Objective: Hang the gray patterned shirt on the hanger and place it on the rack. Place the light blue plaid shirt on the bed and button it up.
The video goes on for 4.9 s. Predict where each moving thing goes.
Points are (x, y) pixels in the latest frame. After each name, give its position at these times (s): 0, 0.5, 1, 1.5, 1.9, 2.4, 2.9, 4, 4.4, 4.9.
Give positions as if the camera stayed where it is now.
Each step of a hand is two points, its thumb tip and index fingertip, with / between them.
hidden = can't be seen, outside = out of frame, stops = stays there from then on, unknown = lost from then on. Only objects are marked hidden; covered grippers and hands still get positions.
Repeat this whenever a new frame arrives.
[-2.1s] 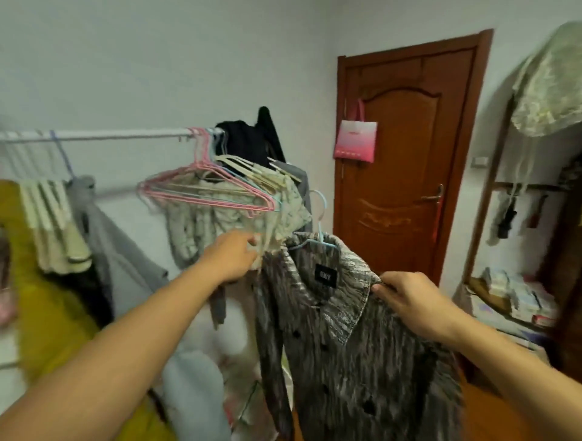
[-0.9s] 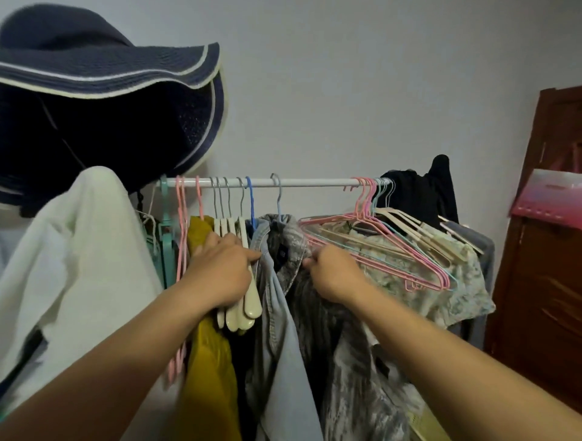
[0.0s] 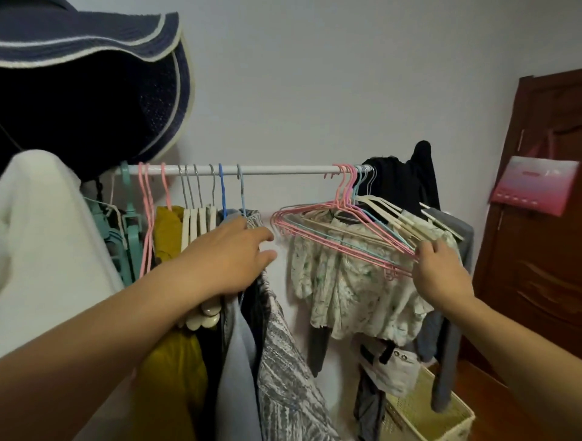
gray patterned shirt: (282, 364) (261, 349) (277, 376) hidden hidden hidden hidden hidden hidden hidden
pink hanger: (341, 223) (338, 232) (367, 208) outside hidden hidden hidden hidden hidden hidden
left hand: (277, 248)/(270, 239) (251, 259)/(240, 270) (280, 249)/(270, 251) outside unknown
right hand: (422, 265)/(421, 259) (374, 251)/(386, 263) (393, 214)/(395, 228) outside unknown

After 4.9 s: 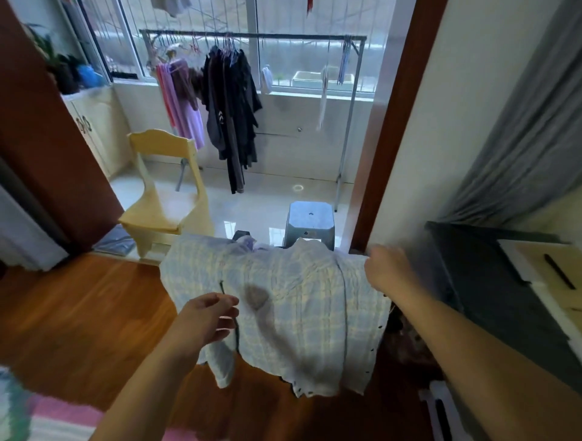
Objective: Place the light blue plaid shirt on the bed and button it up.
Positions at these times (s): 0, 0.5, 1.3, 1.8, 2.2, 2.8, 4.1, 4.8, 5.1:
light blue plaid shirt: (291, 305) (297, 296) (228, 315) (140, 408) outside hidden hidden outside outside
left hand: (230, 300)/(238, 305) (273, 286)/(282, 287) (295, 325)/(268, 266) (69, 363)/(43, 350) unknown
right hand: (374, 258)/(371, 261) (354, 229)/(360, 239) (279, 279)/(260, 243) (223, 244)/(216, 244) outside unknown

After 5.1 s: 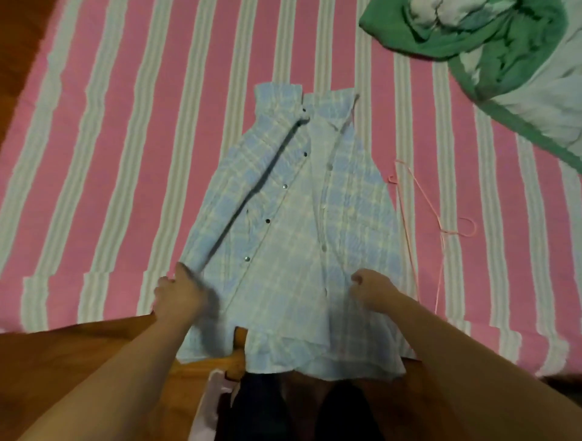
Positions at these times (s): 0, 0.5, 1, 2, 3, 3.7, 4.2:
pink hanger: (427, 235) (427, 235) (427, 235) (427, 235) (427, 235) (407, 216) (382, 150)
light blue plaid shirt: (296, 236) (292, 226) (270, 225) (292, 230) (281, 239) (291, 229) (290, 222)
left hand: (205, 290)/(184, 271) (26, 203)/(6, 195) (205, 295)/(193, 304) (220, 250)/(214, 254) (284, 322)/(270, 327) (287, 198)/(281, 188) (276, 148)/(270, 143)
right hand: (353, 286)/(352, 281) (310, 261)/(311, 248) (274, 315)/(273, 304) (313, 293)/(324, 283) (302, 314)/(302, 312) (426, 219)/(434, 229) (414, 141)/(404, 158)

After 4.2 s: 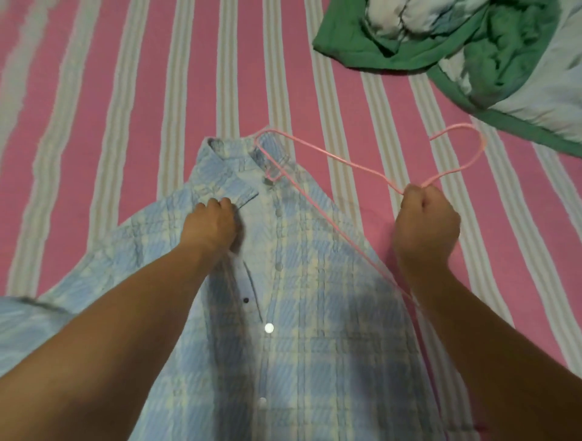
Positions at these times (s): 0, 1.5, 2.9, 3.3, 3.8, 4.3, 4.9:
pink hanger: (373, 205) (226, 187) stops
light blue plaid shirt: (264, 314) (231, 294) (249, 315) (237, 336) (250, 377) (234, 418) outside
left hand: (229, 215)/(220, 208) (142, 198)/(150, 199) (227, 227)/(207, 201) outside/(217, 423) outside outside outside
right hand: (420, 187)/(410, 214) (343, 185)/(333, 179) (247, 231)/(244, 205) (287, 424)/(284, 421) outside outside outside

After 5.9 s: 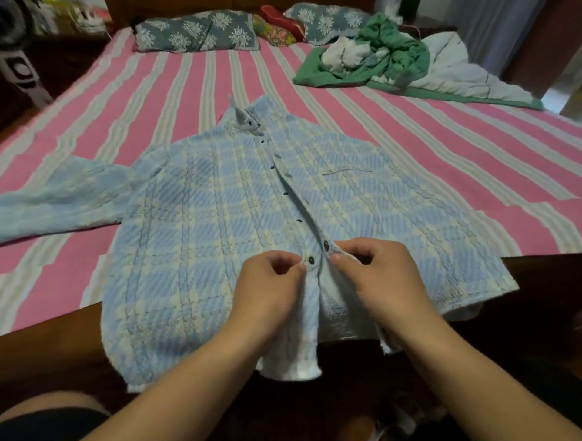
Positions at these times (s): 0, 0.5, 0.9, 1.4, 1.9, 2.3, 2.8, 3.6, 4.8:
left hand: (303, 259)/(306, 264) (315, 259)/(310, 265) (314, 263)/(310, 272) (314, 271)/(312, 269) (303, 294)/(286, 323) (271, 227)/(275, 233) (310, 224)/(275, 229) (292, 216)/(289, 229) (292, 225)/(286, 226)
right hand: (333, 251)/(328, 249) (318, 266)/(313, 257) (321, 264)/(314, 260) (315, 273)/(308, 268) (323, 282)/(334, 299) (290, 234)/(302, 223) (318, 214)/(325, 216) (291, 208)/(290, 216) (296, 215)/(296, 225)

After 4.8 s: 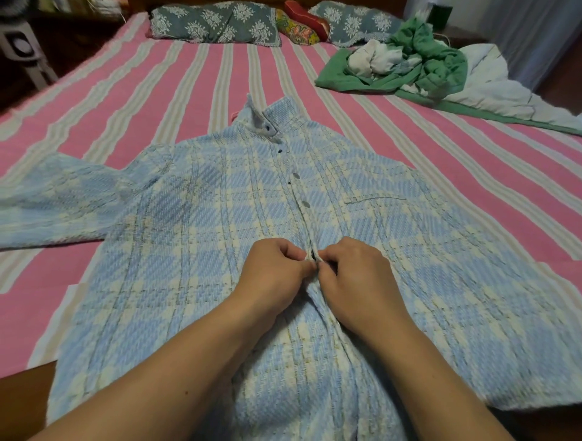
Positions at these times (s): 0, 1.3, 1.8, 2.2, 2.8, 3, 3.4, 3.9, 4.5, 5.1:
light blue plaid shirt: (305, 241) (309, 220) (297, 212) (299, 214) (298, 217) (300, 219) (298, 215) (299, 215) (294, 216) (293, 215)
left hand: (314, 264)/(306, 264) (317, 210)/(291, 223) (295, 213)/(288, 208) (302, 212)/(294, 205) (297, 215)/(291, 208) (287, 198)/(285, 203) (263, 189)/(268, 197) (278, 180)/(274, 179) (284, 179)/(283, 177) (285, 183)/(283, 179)
right hand: (321, 255)/(319, 265) (322, 210)/(335, 215) (308, 203)/(314, 203) (303, 211)/(309, 208) (296, 213)/(303, 216) (327, 170)/(335, 192) (303, 176)/(311, 188) (300, 170)/(303, 172) (284, 176)/(286, 176) (298, 183)/(293, 191)

